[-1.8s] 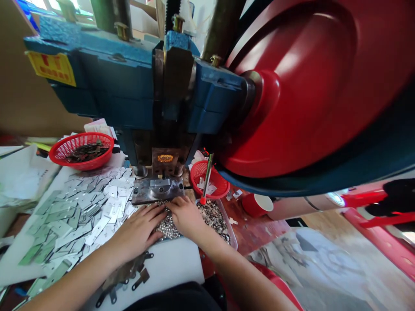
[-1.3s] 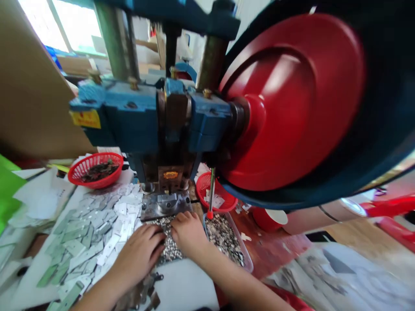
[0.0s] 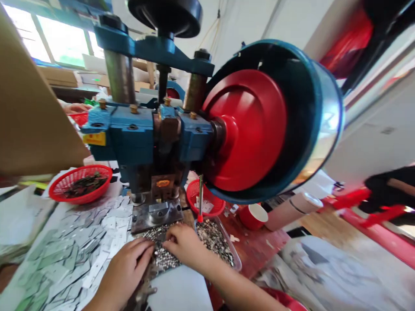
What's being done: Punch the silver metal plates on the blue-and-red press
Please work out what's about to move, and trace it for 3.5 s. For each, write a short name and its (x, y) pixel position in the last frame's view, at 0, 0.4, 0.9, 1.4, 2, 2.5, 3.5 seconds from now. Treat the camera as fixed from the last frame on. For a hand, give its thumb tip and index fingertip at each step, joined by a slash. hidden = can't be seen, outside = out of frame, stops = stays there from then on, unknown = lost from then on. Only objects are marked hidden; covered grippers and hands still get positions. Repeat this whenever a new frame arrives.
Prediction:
silver metal plate: hidden (155, 233) (145, 226) (148, 218) (153, 207) (158, 205) (159, 205)
left hand: (153, 248)/(156, 244) (156, 236)/(154, 236) (147, 227)/(144, 222) (147, 219)/(145, 217) (149, 208)/(150, 207) (153, 203)/(154, 203) (151, 201)/(151, 201)
right hand: (166, 243)/(166, 242) (162, 237)/(159, 237) (171, 229)/(170, 226) (178, 218)/(178, 212) (161, 204)/(162, 205) (162, 215)/(161, 205) (170, 209)/(167, 205)

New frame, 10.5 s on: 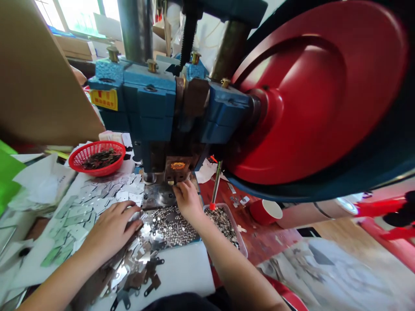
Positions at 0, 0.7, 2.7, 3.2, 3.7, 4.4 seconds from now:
red plastic basket: hidden hidden hidden (139, 265) (253, 206) (217, 186)
left hand: (138, 219)/(139, 210) (134, 219)/(131, 208) unknown

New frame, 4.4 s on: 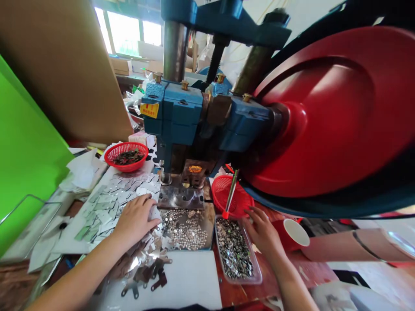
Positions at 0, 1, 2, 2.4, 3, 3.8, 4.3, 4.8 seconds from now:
silver metal plate: hidden (176, 224) (184, 191) hidden hidden hidden hidden hidden
left hand: (157, 216)/(156, 202) (170, 234)/(173, 226) (181, 187)/(186, 184) (162, 210)/(164, 212) (162, 216)/(165, 217) (159, 215)/(158, 212) (153, 217)/(156, 210) (144, 219)/(148, 215)
right hand: (244, 217)/(242, 210) (173, 223)/(177, 214) (188, 189)/(187, 183) (203, 208)/(199, 207) (203, 223)/(197, 222) (200, 209)/(197, 205) (199, 211)/(196, 212) (202, 219)/(199, 221)

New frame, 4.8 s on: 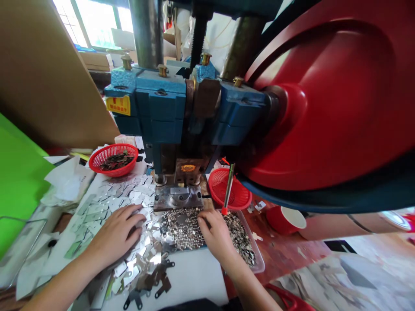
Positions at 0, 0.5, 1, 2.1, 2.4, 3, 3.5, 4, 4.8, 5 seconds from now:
silver metal plate: hidden hidden hidden hidden (162, 219) (166, 202) (180, 190) (180, 190) (182, 196) (182, 196)
left hand: (140, 226)/(144, 220) (157, 217)/(156, 218) (155, 221)/(153, 219) (171, 224)/(166, 222) (159, 220)/(157, 221) (160, 202)/(162, 200) (174, 186)/(175, 186) (174, 187)/(173, 187) (143, 199)/(143, 196) (131, 210)/(132, 207)
right hand: (201, 218)/(198, 219) (197, 220)/(194, 222) (196, 220)/(193, 222) (195, 210)/(192, 211) (185, 189)/(183, 189) (180, 196)/(179, 189) (190, 195)/(181, 188) (189, 196)/(180, 189) (226, 212)/(217, 205) (220, 203)/(211, 196)

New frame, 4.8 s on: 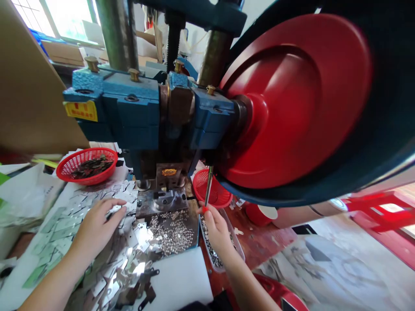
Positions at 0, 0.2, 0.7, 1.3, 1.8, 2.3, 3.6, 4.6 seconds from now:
silver metal plate: (166, 200) (166, 200) (194, 183) (211, 198) hidden hidden hidden hidden
silver metal plate: hidden hidden hidden (124, 215) (129, 222) (164, 198) hidden hidden
left hand: (123, 207)/(124, 204) (109, 220)/(111, 217) (127, 217)/(119, 212) (121, 221)/(124, 211) (127, 226)/(125, 223) (155, 197)/(158, 196) (161, 225)/(161, 219) (147, 223)/(150, 218)
right hand: (208, 212)/(200, 207) (204, 204)/(195, 198) (200, 188)/(197, 190) (174, 219)/(174, 222) (170, 200)/(167, 201) (170, 191)/(167, 191) (184, 208)/(179, 205) (180, 210)/(177, 210)

